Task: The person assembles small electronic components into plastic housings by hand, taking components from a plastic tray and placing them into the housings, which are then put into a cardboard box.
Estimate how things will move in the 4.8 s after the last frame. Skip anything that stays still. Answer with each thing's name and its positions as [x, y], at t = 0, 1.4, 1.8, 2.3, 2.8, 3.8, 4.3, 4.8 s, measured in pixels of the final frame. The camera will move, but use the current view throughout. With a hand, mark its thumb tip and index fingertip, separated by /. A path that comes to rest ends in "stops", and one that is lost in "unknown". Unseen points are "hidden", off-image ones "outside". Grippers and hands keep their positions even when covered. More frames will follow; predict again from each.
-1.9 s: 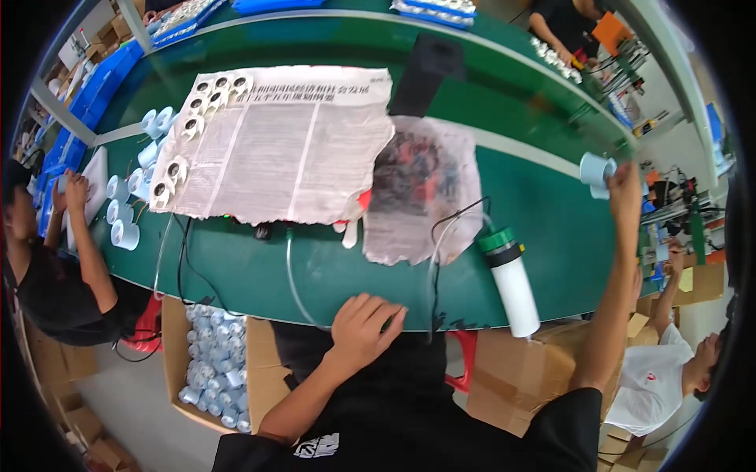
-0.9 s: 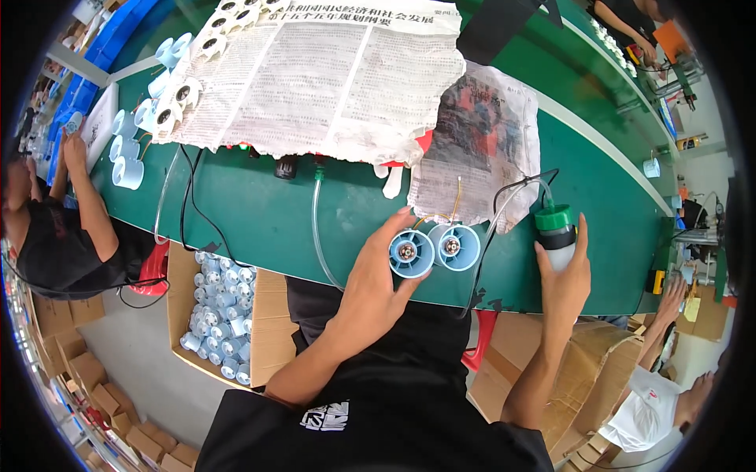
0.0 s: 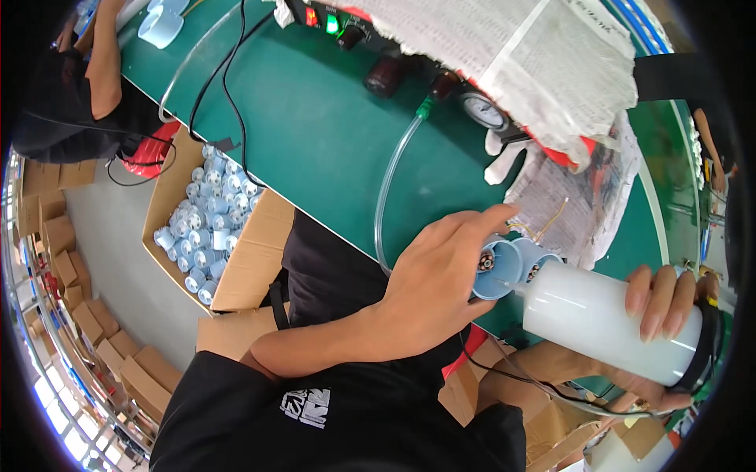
light blue fan housing: [539, 262] [539, 262] [539, 262] [535, 278] [534, 278] [532, 278] [531, 268] [530, 259]
white glue dispenser with green cap: [620, 327] [602, 315] [600, 316] [637, 333] [629, 320] [625, 320] [625, 320] [635, 387]
right hand: [656, 435]/[713, 272] [645, 431]/[696, 298] [644, 432]/[698, 297] [671, 407]/[704, 311] [664, 411]/[697, 299] [660, 419]/[688, 315] [659, 420]/[684, 319] [659, 431]/[683, 358]

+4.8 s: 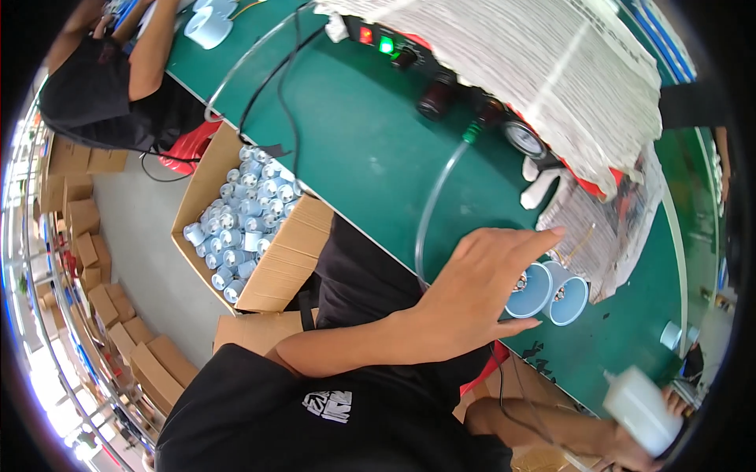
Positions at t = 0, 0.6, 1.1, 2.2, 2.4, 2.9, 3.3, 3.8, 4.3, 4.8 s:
light blue fan housing: [528, 289] [525, 278] [533, 275] [511, 268] [518, 279] [509, 288] [507, 288] [507, 288] [513, 294] [531, 290]
white glue dispenser with green cap: [644, 411] [629, 325] [616, 371] stops
white fan impeller: hidden hidden outside [518, 181] [577, 303] [508, 288] [507, 286] [508, 289] [510, 291] [526, 290]
left hand: [530, 318]/[554, 233] [516, 296]/[547, 230] [526, 296]/[551, 231] [508, 290]/[515, 233] [514, 298]/[529, 243] [511, 300]/[527, 253] [503, 299]/[528, 258] [502, 300]/[530, 259] [505, 309]/[533, 266] [520, 310]/[529, 281]

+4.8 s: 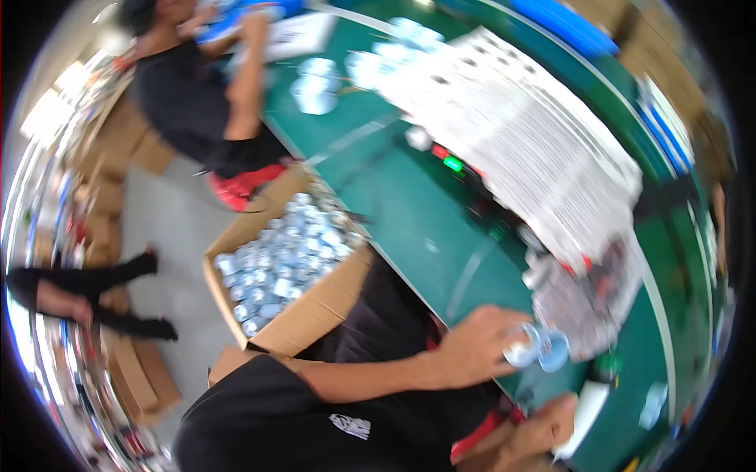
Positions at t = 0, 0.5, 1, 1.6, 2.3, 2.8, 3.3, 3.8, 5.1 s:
light blue fan housing: [522, 345] [339, 134] [334, 103] [325, 107] stops
light blue fan housing: [552, 349] [552, 349] [552, 349] [540, 343] [537, 316] [520, 341] [515, 348] [515, 350] [343, 39]
white fan impeller: [519, 347] [326, 134] hidden hidden hidden hidden hidden hidden hidden
white fan impeller: [435, 86] [435, 86] [435, 86] [435, 86] [499, 193] [534, 286] [550, 350] [519, 348] hidden
left hand: [513, 363]/[521, 339] [373, 148]/[320, 116] [373, 137]/[369, 109] [533, 362]/[545, 320] [539, 347]/[536, 304] [515, 358]/[523, 317] [510, 363]/[530, 326] [507, 365]/[532, 326] [349, 43]/[334, 22]
right hand: [569, 396]/[539, 413] [565, 389]/[538, 403] [550, 392]/[530, 404] [590, 226]/[587, 236] [465, 106]/[459, 101] [542, 321]/[543, 320] [552, 368]/[556, 368] [540, 351]/[540, 349] [560, 366]/[533, 380]

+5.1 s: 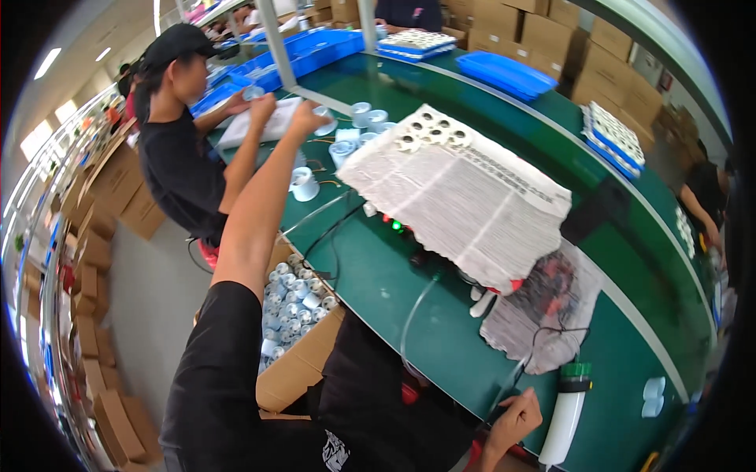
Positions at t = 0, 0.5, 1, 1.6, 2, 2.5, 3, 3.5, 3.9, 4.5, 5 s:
light blue fan housing: [324, 120] [341, 129] [373, 145] [373, 145] [373, 145] [373, 145] hidden hidden hidden hidden hidden
white glue dispenser with green cap: [565, 415] [565, 415] [565, 415] [565, 415] [565, 415] [565, 415] [565, 415] [565, 415] [565, 415] [583, 404] [595, 451]
light blue fan housing: [654, 388] [654, 388] [654, 388] [654, 388] [654, 388] [654, 388] [642, 386] [603, 335] [489, 346] [481, 345] [489, 348]
light blue fan housing: [652, 407] [652, 407] [652, 407] [652, 407] [652, 407] [650, 411] [652, 388] [608, 383] [520, 362] [507, 365] [507, 365]
light blue fan housing: hidden hidden [642, 438] [642, 438] [638, 440] [639, 427] [637, 408] [581, 385] [467, 381] [458, 391] [474, 399]
left hand: [329, 123]/[318, 103] [332, 105]/[333, 93] [469, 410]/[452, 419] outside [460, 403]/[458, 418] [460, 391]/[462, 402] [447, 373]/[452, 383] [445, 374]/[450, 356] [463, 403]/[471, 334] [460, 399]/[468, 362] [467, 403]/[475, 365]
right hand: [531, 389]/[509, 408] [518, 398]/[505, 411] [506, 390]/[497, 408] unknown

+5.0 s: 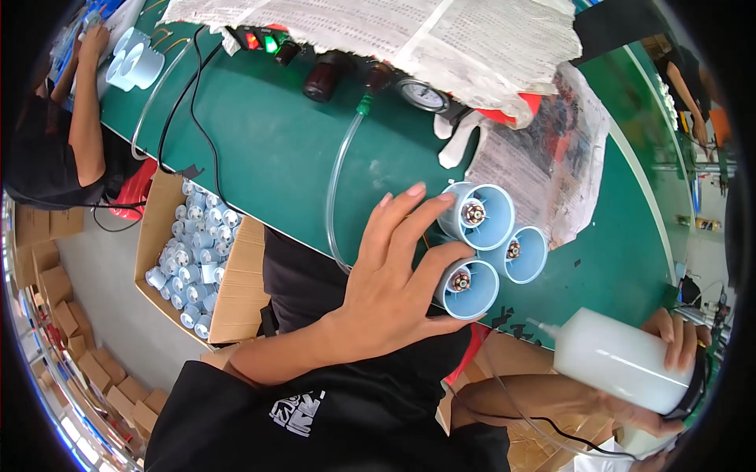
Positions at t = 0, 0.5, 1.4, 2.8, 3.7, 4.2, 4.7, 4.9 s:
white glue dispenser with green cap: [628, 362] [618, 316] [610, 314] [632, 306] [624, 299] [625, 301] [633, 277] [620, 253]
light blue fan housing: [467, 288] [480, 294] [484, 294] [464, 292] [456, 294] [457, 294] [463, 288] [468, 287]
left hand: [461, 303]/[464, 249] [477, 299]/[467, 253] [477, 296]/[466, 253] [470, 307]/[480, 268] [469, 306]/[502, 282] [464, 305]/[502, 280] [474, 301]/[506, 276] [473, 307]/[506, 277]
right hand: [662, 433]/[701, 343] [678, 372]/[700, 266] [670, 384]/[693, 272] [682, 364]/[695, 282] [678, 378]/[678, 285] [676, 379]/[684, 280] [700, 372]/[716, 255] [703, 350]/[697, 218]

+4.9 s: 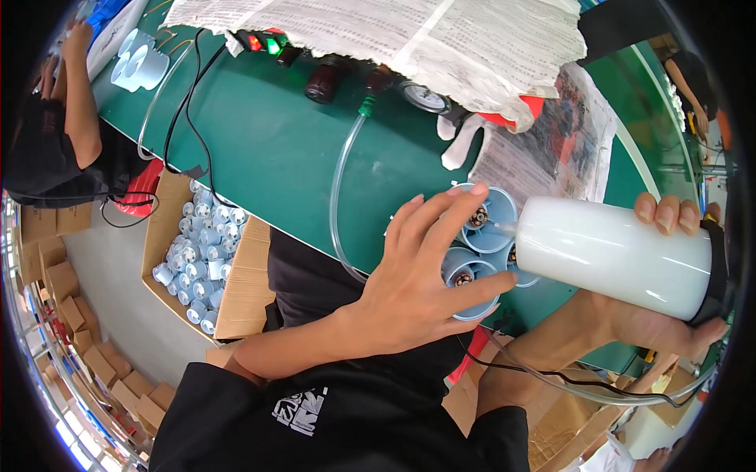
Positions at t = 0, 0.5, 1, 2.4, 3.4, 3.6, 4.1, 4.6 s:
white glue dispenser with green cap: [620, 257] [619, 247] [618, 250] [626, 328] [587, 315] stops
white fan impeller: hidden hidden hidden hidden outside outside outside [547, 59]
light blue fan housing: [469, 287] [474, 288] [476, 289] [465, 281] [475, 282] [462, 266] [460, 267] [453, 278]
left hand: [473, 307]/[506, 278] [479, 308]/[505, 279] [482, 305]/[513, 278] [478, 295]/[494, 231] [489, 295]/[503, 236] [478, 285]/[481, 219] [464, 289]/[460, 228] [449, 299]/[457, 242]
right hand: [703, 359]/[701, 222] [708, 331]/[699, 200] [703, 343]/[701, 207] [615, 302]/[652, 303] [635, 271]/[679, 263] outside outside [576, 136]/[574, 126]

